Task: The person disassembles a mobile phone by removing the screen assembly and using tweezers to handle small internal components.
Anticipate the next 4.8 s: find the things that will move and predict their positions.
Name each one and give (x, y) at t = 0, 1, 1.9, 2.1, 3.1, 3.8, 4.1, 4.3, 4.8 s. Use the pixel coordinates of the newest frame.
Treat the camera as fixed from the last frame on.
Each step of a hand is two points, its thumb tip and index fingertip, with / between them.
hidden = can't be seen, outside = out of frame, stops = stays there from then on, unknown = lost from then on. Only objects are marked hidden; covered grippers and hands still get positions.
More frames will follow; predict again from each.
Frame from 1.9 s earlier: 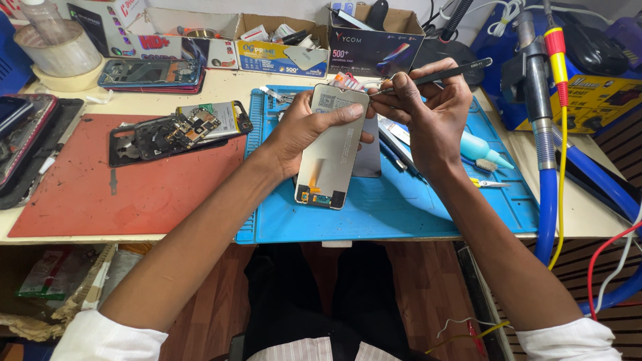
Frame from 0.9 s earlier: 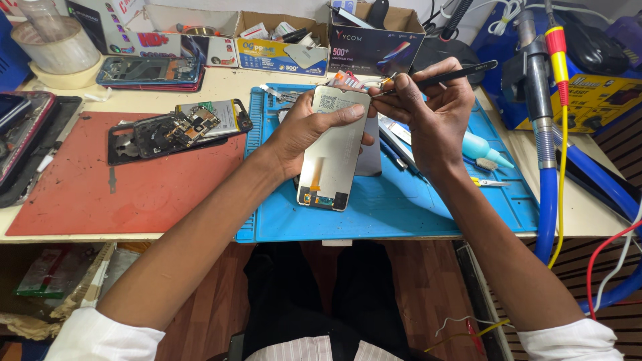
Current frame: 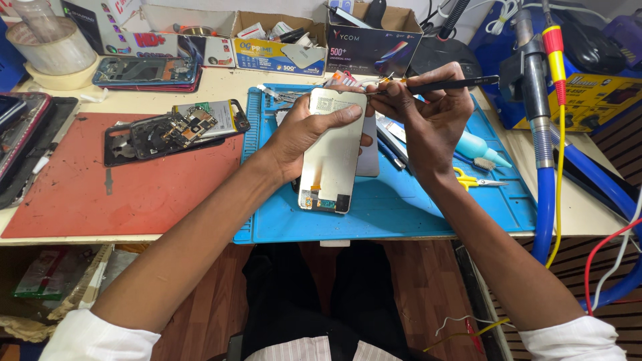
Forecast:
black tweezers: (434, 86) (437, 86) (427, 100) (426, 101) (441, 83) (438, 84) (438, 84) (433, 83) (438, 86)
right hand: (395, 83)/(413, 81) (397, 83)/(415, 80) (386, 90)/(405, 91) (385, 90)/(404, 92) (405, 78)/(423, 77) (401, 80)/(417, 79) stops

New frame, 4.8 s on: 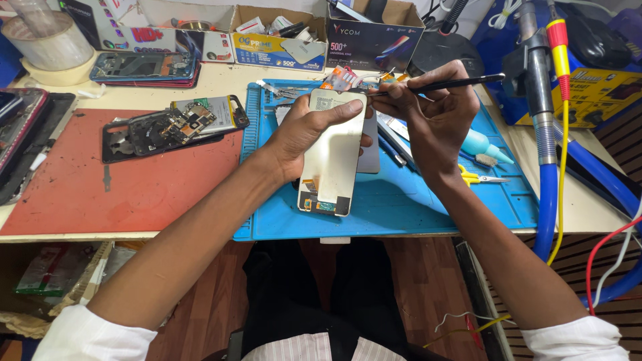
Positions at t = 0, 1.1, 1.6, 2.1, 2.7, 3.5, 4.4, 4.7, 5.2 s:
black tweezers: (438, 85) (435, 88) (435, 89) (434, 89) (434, 89) (445, 84) (402, 90) (400, 88) (441, 72)
right hand: (396, 82)/(416, 80) (396, 88)/(413, 86) (395, 88)/(413, 84) (395, 90)/(412, 87) (394, 90)/(413, 87) (409, 81)/(422, 80) (372, 105)/(369, 116) (374, 108)/(371, 116) (436, 64)/(400, 84)

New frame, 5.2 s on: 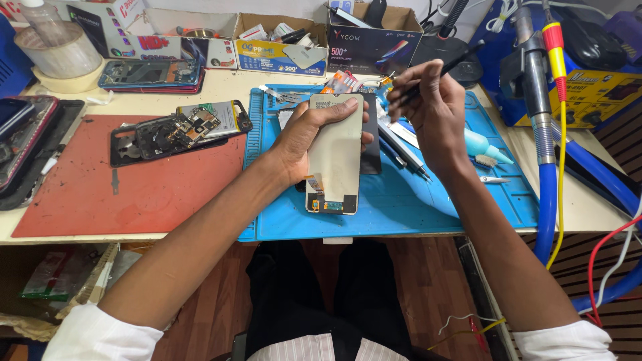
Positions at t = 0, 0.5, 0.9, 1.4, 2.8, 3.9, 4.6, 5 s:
phone screen assembly with flex cable: (335, 153) (333, 153) (333, 153) (333, 152) (336, 151) (347, 139) (568, 236) (612, 262)
black tweezers: (439, 73) (427, 95) (427, 95) (428, 97) (407, 90) hidden (469, 198) (469, 198)
left hand: (353, 103)/(364, 108) (349, 103)/(362, 107) (350, 104)/(361, 107) (349, 103)/(361, 106) (352, 101)/(361, 105) (376, 91)/(374, 92) outside/(625, 212) outside
right hand: (434, 65)/(399, 85) (384, 101)/(393, 96) (383, 100)/(392, 99) (379, 106)/(392, 103) (382, 97)/(372, 102) (383, 139)/(382, 128) outside outside

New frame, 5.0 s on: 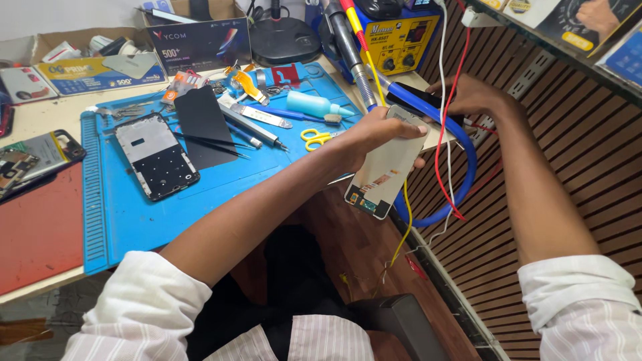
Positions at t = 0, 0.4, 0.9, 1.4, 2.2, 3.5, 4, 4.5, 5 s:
phone screen assembly with flex cable: (386, 162) (369, 169) (301, 160) (294, 167) (269, 160) (158, 137) (150, 136) (162, 136) (160, 132)
black tweezers: (211, 143) (211, 143) (211, 143) (211, 143) (211, 143) (159, 89) (129, 54) (120, 70) (126, 45)
dark flat phone body: (421, 102) (421, 102) (437, 101) (421, 93) (417, 107) stops
left hand: (426, 131)/(414, 133) (406, 137)/(400, 138) (334, 125)/(334, 125) (326, 130)/(321, 130) (293, 120)/(293, 117) (155, 92)/(168, 78) (141, 91)/(160, 82) (154, 102)/(172, 90) (154, 96)/(160, 84)
right hand: (433, 122)/(428, 91) (442, 118)/(443, 89) (443, 119)/(443, 91) (421, 110)/(422, 83) (451, 112)/(452, 103) (219, 95)/(219, 101) (208, 76)/(195, 77) (189, 65)/(183, 86) (199, 53)/(188, 65)

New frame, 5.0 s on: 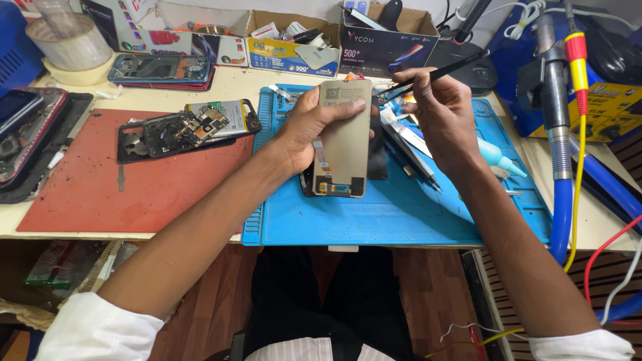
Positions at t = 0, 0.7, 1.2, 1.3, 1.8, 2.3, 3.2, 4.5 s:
black tweezers: (433, 74) (429, 107) (428, 114) (426, 114) (431, 115) (427, 119) (425, 119) (423, 123)
left hand: (360, 105)/(361, 91) (354, 105)/(352, 90) (355, 109)/(353, 97) stops
right hand: (424, 75)/(399, 81) (391, 106)/(400, 102) (388, 115)/(396, 110) (388, 116)/(395, 111) (386, 116)/(396, 114) (387, 121)/(395, 118) stops

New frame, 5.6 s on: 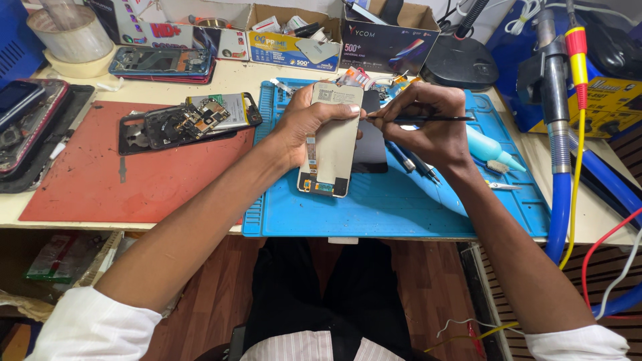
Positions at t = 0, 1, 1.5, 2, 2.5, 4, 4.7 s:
black tweezers: (420, 118) (420, 120) (419, 120) (421, 120) (421, 115) (413, 125) (408, 143)
right hand: (381, 119)/(392, 117) (381, 123)/(393, 121) (380, 126)/(392, 124) (380, 127)/(390, 124) (382, 119)/(392, 115) (380, 123)/(383, 118) (371, 128)/(375, 127)

